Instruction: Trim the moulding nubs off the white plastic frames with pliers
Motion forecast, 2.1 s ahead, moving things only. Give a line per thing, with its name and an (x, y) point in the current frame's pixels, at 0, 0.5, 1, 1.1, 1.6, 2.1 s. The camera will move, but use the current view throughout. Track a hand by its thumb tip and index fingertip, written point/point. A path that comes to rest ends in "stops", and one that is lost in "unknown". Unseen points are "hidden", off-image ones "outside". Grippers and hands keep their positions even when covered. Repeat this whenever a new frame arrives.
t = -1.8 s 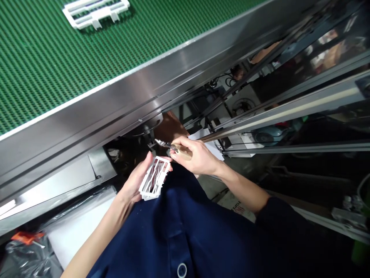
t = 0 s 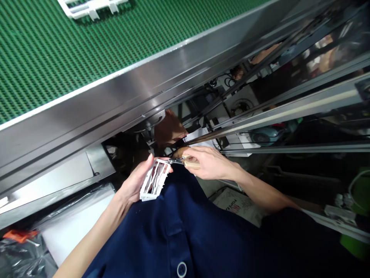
pliers with tan handles: (184, 161) (184, 161) (184, 152) (186, 148) (172, 159) (188, 150)
white plastic frame: (156, 178) (156, 179) (152, 176) (153, 174) (155, 165) (169, 155)
small stack of white plastic frames: (153, 182) (152, 183) (150, 180) (149, 178) (147, 172) (149, 169)
left hand: (155, 154)/(169, 161) (154, 156)/(169, 161) (150, 154)/(165, 156) (148, 152)/(162, 153) (144, 147)/(156, 145) (138, 144)/(156, 144)
right hand: (189, 166)/(184, 160) (189, 165)/(188, 161) (186, 156)/(188, 157) (184, 154)/(188, 155) (164, 176)/(169, 168) (175, 162)/(181, 159)

